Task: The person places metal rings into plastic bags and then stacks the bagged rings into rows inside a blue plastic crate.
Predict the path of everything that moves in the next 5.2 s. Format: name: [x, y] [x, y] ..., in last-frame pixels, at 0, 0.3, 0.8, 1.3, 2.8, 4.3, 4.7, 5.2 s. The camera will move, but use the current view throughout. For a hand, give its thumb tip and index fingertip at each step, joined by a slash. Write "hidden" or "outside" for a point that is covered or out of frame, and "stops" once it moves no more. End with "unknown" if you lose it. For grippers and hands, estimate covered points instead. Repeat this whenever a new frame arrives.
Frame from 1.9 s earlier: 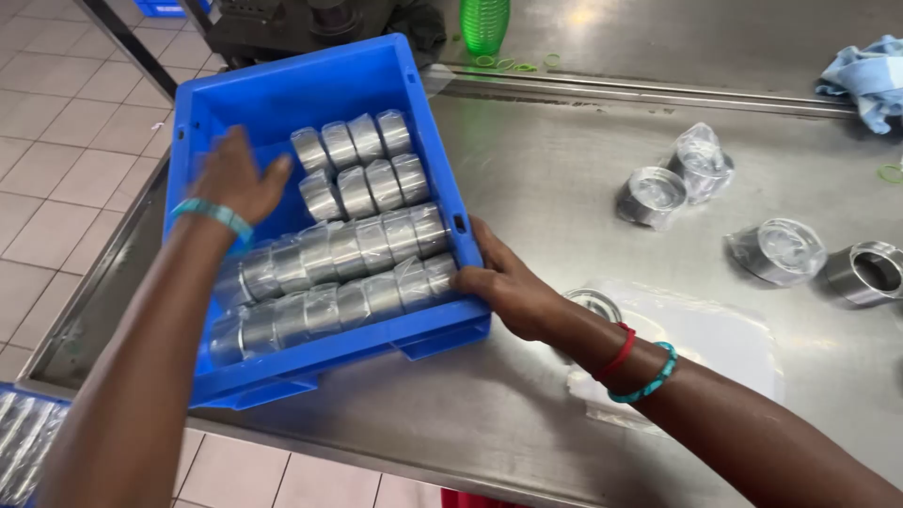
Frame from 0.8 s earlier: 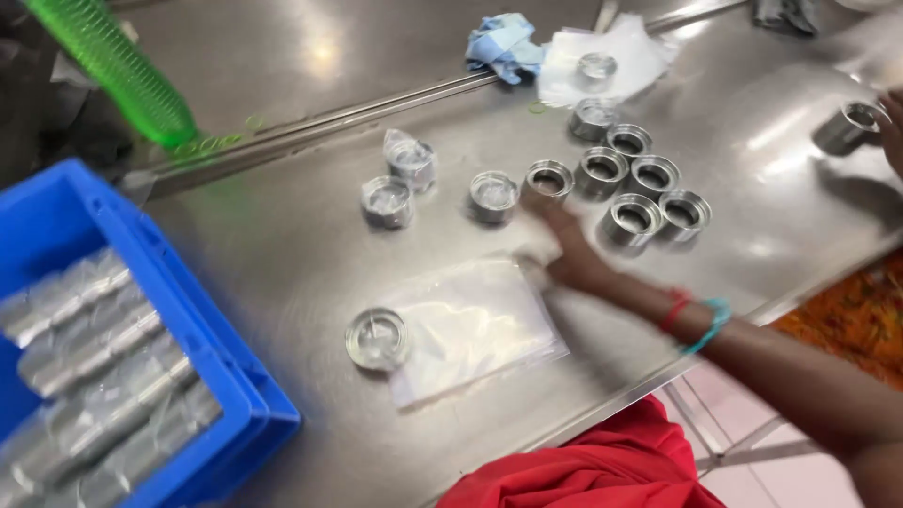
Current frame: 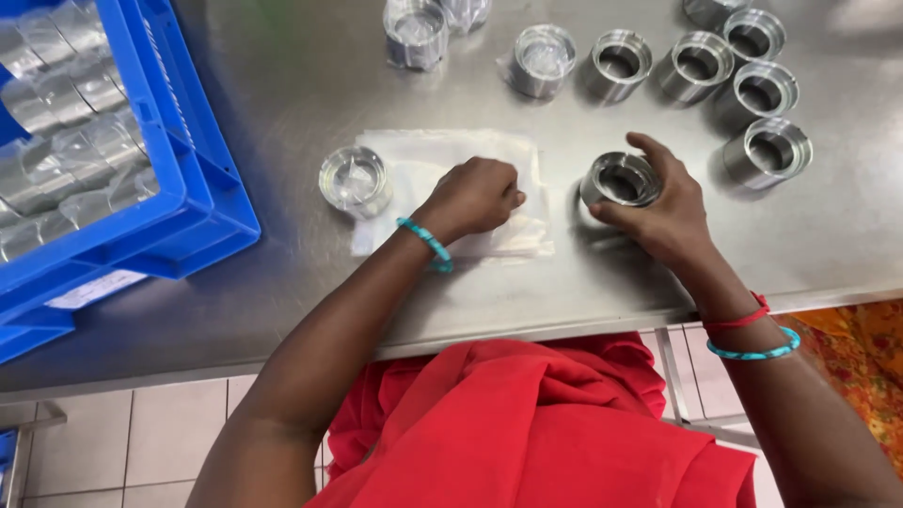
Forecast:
metal ring: [621, 183] [524, 170] [502, 166] [484, 163] [447, 49] hidden [454, 26] [454, 26]
metal ring: [618, 63] [618, 63] [618, 63] [618, 63] hidden [428, 186] [461, 165] [401, 68]
clear plastic bag: hidden [492, 214] [487, 145] [484, 172] [446, 48] hidden hidden hidden
clear plastic bag: hidden hidden hidden hidden hidden [475, 163] [469, 167] [401, 74]
left hand: [519, 200]/[503, 201] [487, 187]/[488, 197] [486, 129]/[480, 136] [470, 177]/[463, 147] [463, 47]/[455, 21] [477, 180]/[476, 145] [469, 182]/[453, 157] [410, 98]/[395, 65]
right hand: [598, 206]/[630, 136] [550, 168]/[537, 125] [485, 168]/[506, 95] [507, 197]/[483, 191] unknown

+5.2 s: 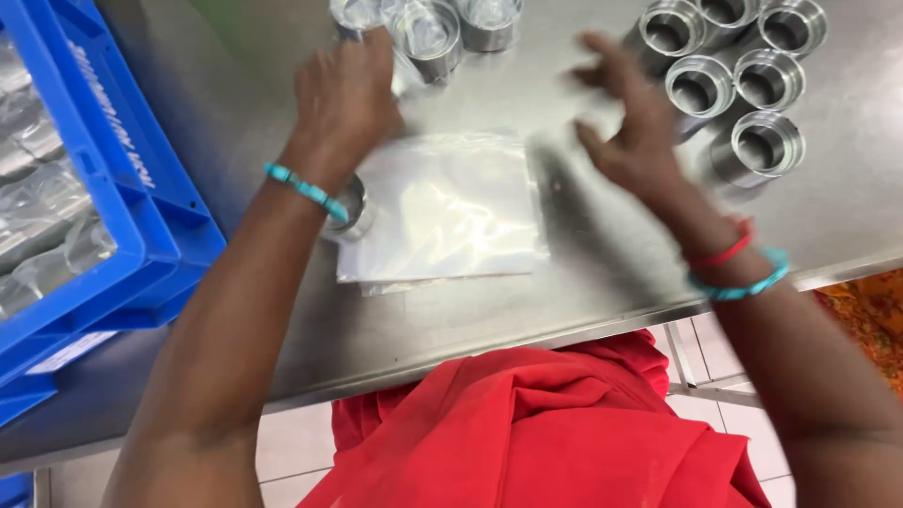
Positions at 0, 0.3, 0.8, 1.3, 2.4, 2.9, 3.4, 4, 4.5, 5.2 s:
metal ring: [384, 71] [317, 36] [296, 36] stops
metal ring: [696, 92] [710, 91] [644, 154] [500, 177] [481, 131] [370, 16] [368, 4] stops
metal ring: [669, 34] [669, 34] [669, 34] [669, 34] [669, 34] [662, 33] [621, 172] [526, 199] [464, 180] [486, 135]
clear plastic bag: [384, 71] [310, 33] hidden hidden hidden hidden hidden hidden hidden hidden
clear plastic bag: hidden hidden hidden [492, 188] [474, 140] [372, 26] hidden hidden hidden hidden
clear plastic bag: hidden hidden hidden hidden hidden hidden hidden [499, 207] [494, 147] [483, 140]
left hand: [396, 96]/[376, 62] [362, 83]/[340, 26] [515, 194]/[503, 201] [481, 170]/[475, 177] [488, 173]/[470, 127] [429, 74]/[439, 1] [546, 224]/[508, 205] [485, 179]/[490, 191] [512, 160]/[508, 141] [489, 167]/[469, 123]
right hand: [577, 129]/[598, 35] [650, 121]/[720, 54] [619, 180]/[645, 106] [502, 168]/[520, 120] [498, 213]/[487, 151] [627, 55]/outside [592, 212]/[622, 124] [530, 194]/[533, 145] [500, 186]/[506, 99] [519, 195]/[521, 138]

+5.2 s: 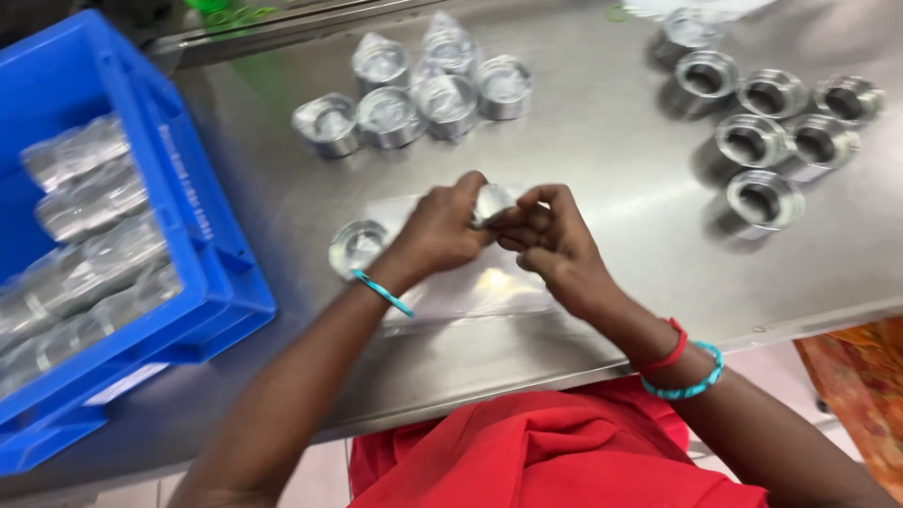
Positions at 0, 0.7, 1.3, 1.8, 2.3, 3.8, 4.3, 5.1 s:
metal ring: [491, 206] [458, 95] [449, 99] stops
metal ring: [759, 205] [694, 215] [597, 219] [493, 243] [486, 220] [401, 122] stops
metal ring: [701, 80] [701, 80] [701, 80] [701, 80] [701, 80] [602, 199] [497, 248] [479, 226]
clear plastic bag: [491, 206] [456, 96] hidden hidden hidden hidden hidden hidden
left hand: [497, 229]/[478, 191] [505, 150]/[507, 112] [507, 261]/[510, 261] [498, 212]/[492, 216] [477, 221]/[469, 194] [529, 261]/[513, 258] [477, 232]/[479, 244] [472, 232]/[459, 202]
right hand: [525, 255]/[524, 204] [661, 244]/[694, 190] [607, 222]/[594, 175] [514, 226]/[534, 181] [510, 243]/[503, 221] [579, 243]/[589, 177] [511, 242]/[524, 196] [501, 241]/[481, 227]

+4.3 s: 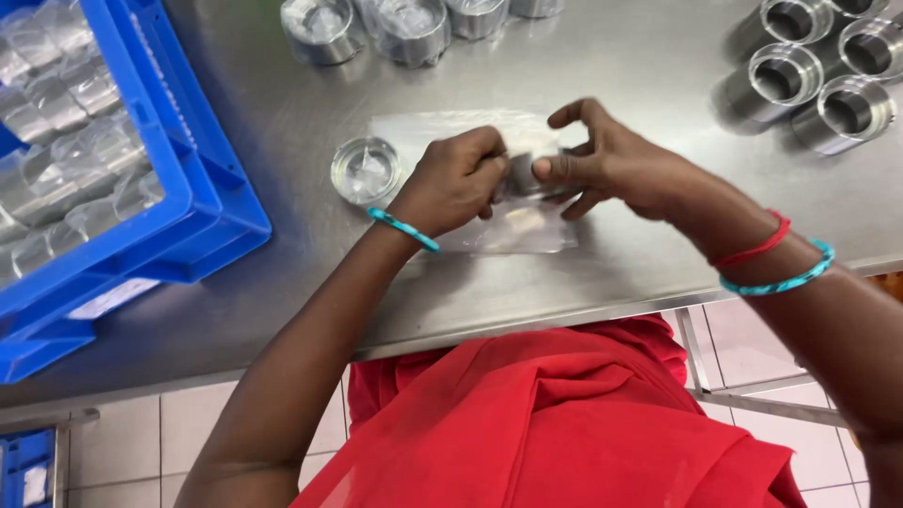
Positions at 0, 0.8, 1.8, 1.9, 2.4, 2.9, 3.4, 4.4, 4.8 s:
metal ring: [528, 172] [506, 149] [554, 9] [539, 6] [539, 6] [539, 6] [539, 6] [539, 6] [531, 0]
metal ring: [779, 80] [779, 80] [791, 103] [764, 111] [686, 108] [566, 156] [495, 116] [386, 54] [344, 37]
left hand: [502, 156]/[504, 170] [491, 161]/[479, 126] [573, 71]/[600, 14] [588, 120]/[578, 81] [550, 189]/[526, 190] [514, 173]/[518, 188] [542, 131]/[536, 120] [372, 80]/[386, 35] [396, 91]/[414, 29]
right hand: [541, 168]/[553, 121] [526, 169]/[507, 151] [720, 133]/[782, 70] [691, 152]/[741, 81] [676, 124]/[710, 59] [585, 147]/[571, 99] [531, 161]/[556, 74] [515, 111]/[523, 41] [425, 81]/outside

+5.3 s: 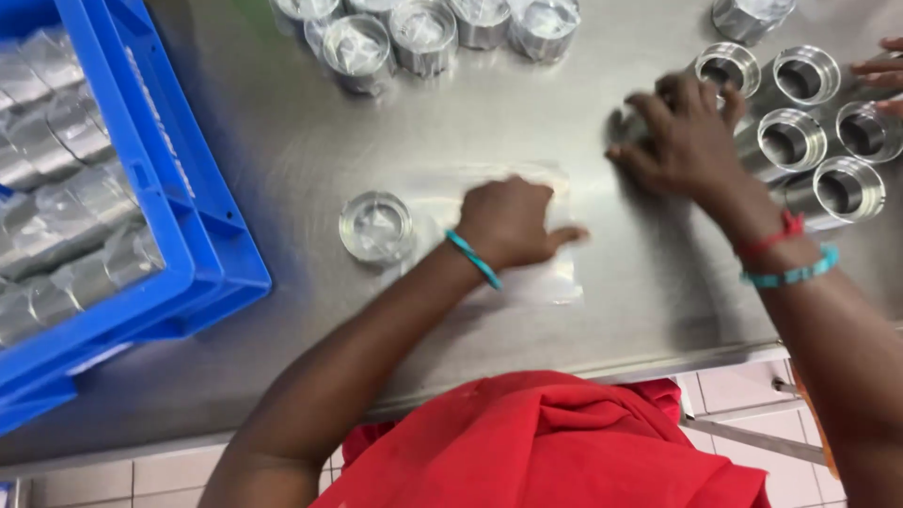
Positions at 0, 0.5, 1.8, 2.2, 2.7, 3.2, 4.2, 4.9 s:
metal ring: [646, 127] [675, 195] [525, 209] [553, 175] [314, 91] [321, 102] stops
metal ring: [725, 71] [725, 71] [725, 71] [725, 71] [712, 98] [694, 193] [529, 237] [552, 198]
clear plastic bag: hidden hidden hidden hidden hidden hidden [554, 201] [535, 184]
left hand: [571, 224]/[541, 200] [524, 237]/[528, 241] [525, 220]/[509, 190] [523, 192]/[516, 150] [351, 126]/[338, 60] [564, 243]/[545, 240] [547, 231]/[549, 170] [525, 193]/[514, 173]
right hand: [614, 158]/[630, 102] [645, 217]/[676, 136] [553, 235]/[529, 211] [572, 235]/[579, 151] [661, 123]/[701, 62] [656, 212]/[679, 145] [562, 211]/[570, 152] [565, 236]/[546, 207]

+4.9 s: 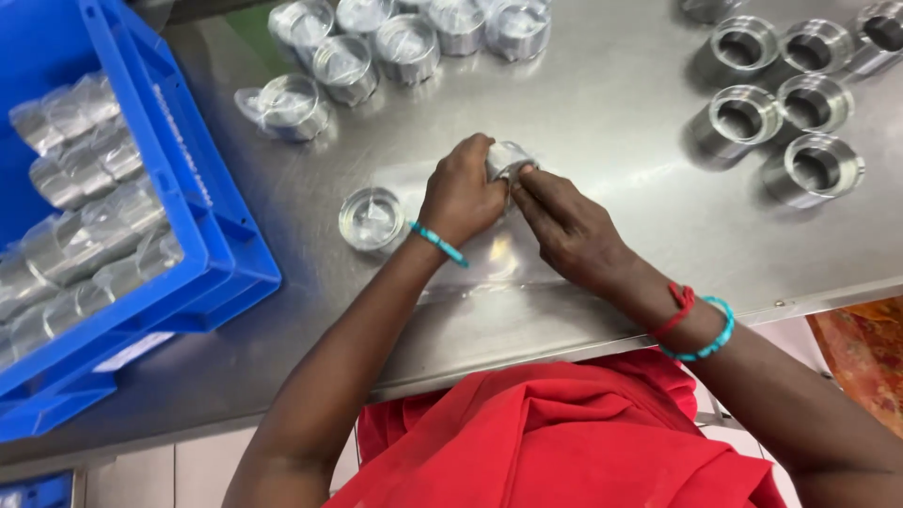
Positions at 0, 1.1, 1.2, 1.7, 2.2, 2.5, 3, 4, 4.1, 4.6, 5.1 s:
metal ring: [508, 164] [489, 71] [478, 74] stops
metal ring: [739, 120] [751, 121] [751, 121] [678, 182] [535, 210] [548, 216] [527, 183] [308, 143] [311, 147] [320, 143] [320, 143]
metal ring: [741, 49] [741, 49] [741, 49] [741, 49] [741, 49] [741, 49] [741, 49] [741, 49] [741, 49] [741, 49] [605, 145]
metal ring: [814, 49] [814, 49] [814, 49] [814, 49] [814, 49] [814, 49] [814, 49] [738, 62] [741, 67] [667, 120] [645, 200]
metal ring: hidden hidden [888, 29] [888, 29] [888, 29] [888, 29] [888, 29] hidden hidden [730, 79] [703, 145]
metal ring: [813, 106] [813, 106] [813, 106] [813, 106] [813, 106] [813, 106] [813, 106] [775, 119] [777, 121] [765, 146] [738, 203]
metal ring: hidden hidden hidden hidden hidden outside outside outside outside [743, 22] [677, 94]
clear plastic bag: [508, 164] [477, 77] [467, 81] hidden hidden hidden hidden hidden hidden hidden hidden
clear plastic bag: hidden hidden hidden hidden [527, 220] [566, 181] [524, 193] [307, 143] [310, 148] [320, 143] [320, 143]
left hand: [502, 174]/[490, 157] [486, 93]/[489, 75] [488, 93]/[488, 66] [538, 214]/[525, 215] [516, 200]/[508, 202] [568, 168]/[564, 156] [514, 183]/[504, 165] [331, 170]/[296, 117] [337, 168]/[304, 117] [541, 217]/[518, 213] [532, 215]/[525, 217]
right hand: [540, 209]/[516, 181] [658, 131]/[697, 72] [682, 141]/[735, 73] [645, 217]/[671, 142] [545, 201]/[562, 153] [545, 199]/[563, 122] [547, 209]/[533, 193] [732, 47]/outside [736, 37]/outside [636, 113]/[656, 74] [571, 179]/[575, 95]

